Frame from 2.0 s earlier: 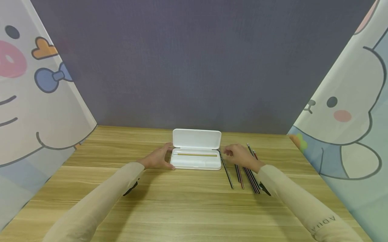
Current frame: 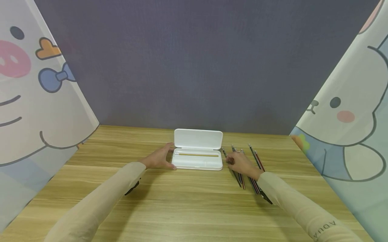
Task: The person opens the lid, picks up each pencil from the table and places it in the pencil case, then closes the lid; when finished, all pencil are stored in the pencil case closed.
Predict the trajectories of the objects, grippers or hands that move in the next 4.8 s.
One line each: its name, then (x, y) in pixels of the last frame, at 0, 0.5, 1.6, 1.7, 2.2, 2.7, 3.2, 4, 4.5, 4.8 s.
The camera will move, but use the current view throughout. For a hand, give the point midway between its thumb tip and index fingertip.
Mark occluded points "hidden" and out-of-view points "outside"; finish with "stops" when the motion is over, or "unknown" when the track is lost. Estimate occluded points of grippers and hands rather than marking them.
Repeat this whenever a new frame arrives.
dark pencil with white eraser: (231, 167) (232, 167) (244, 159) (245, 156) (248, 148) (242, 149) (223, 153) (200, 154) (196, 155) (196, 156)
right hand: (228, 167) (229, 167) (240, 157) (242, 154) (246, 147) (241, 150) (223, 156) (200, 157) (196, 157) (196, 158)

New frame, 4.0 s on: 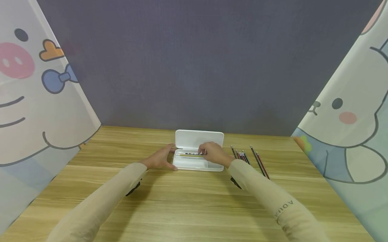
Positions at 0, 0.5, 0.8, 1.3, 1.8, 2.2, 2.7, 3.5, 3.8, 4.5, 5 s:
right hand: (201, 157) (197, 158) (197, 159) (197, 158) (200, 157) (210, 156) (230, 156) (237, 163) stops

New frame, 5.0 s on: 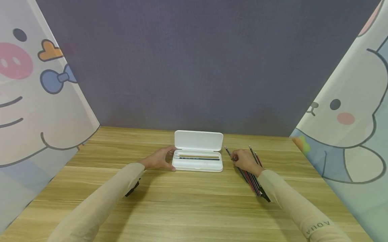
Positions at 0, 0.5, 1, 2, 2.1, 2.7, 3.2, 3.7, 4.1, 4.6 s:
dark pencil with white eraser: (237, 165) (238, 165) (242, 158) (237, 158) (235, 158) (210, 156) (200, 156) (196, 156) stops
right hand: (235, 164) (235, 163) (240, 156) (237, 161) (233, 160) (211, 160) (200, 158) stops

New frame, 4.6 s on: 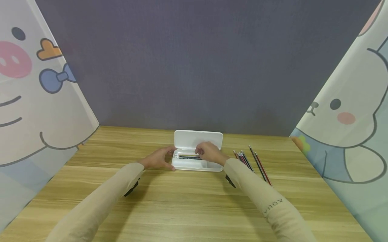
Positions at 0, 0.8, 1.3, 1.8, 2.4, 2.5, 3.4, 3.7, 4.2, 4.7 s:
red striped pencil: (244, 171) (244, 171) (244, 171) (244, 171) (244, 171) (244, 171) (243, 171) (242, 168) (242, 164) (240, 155)
right hand: (198, 158) (222, 156) (237, 158) (240, 165) (239, 166) (239, 166) (239, 167) (238, 167) (239, 161) (236, 157)

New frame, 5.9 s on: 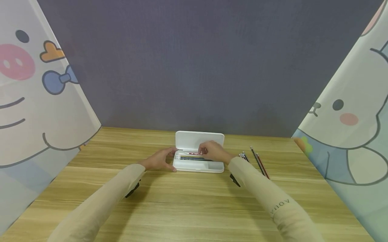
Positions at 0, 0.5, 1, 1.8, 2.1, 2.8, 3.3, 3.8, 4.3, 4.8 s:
right hand: (201, 157) (193, 157) (192, 158) (195, 158) (201, 157) (228, 160) (240, 163) (243, 166) stops

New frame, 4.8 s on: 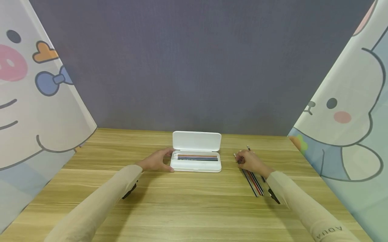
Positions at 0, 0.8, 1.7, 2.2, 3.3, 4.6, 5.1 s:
dark blue striped pencil: (245, 175) (246, 172) (245, 166) (239, 159) (199, 154) (195, 156) (196, 157)
right hand: (239, 166) (238, 167) (238, 160) (230, 157) (197, 157) (185, 158) (187, 157)

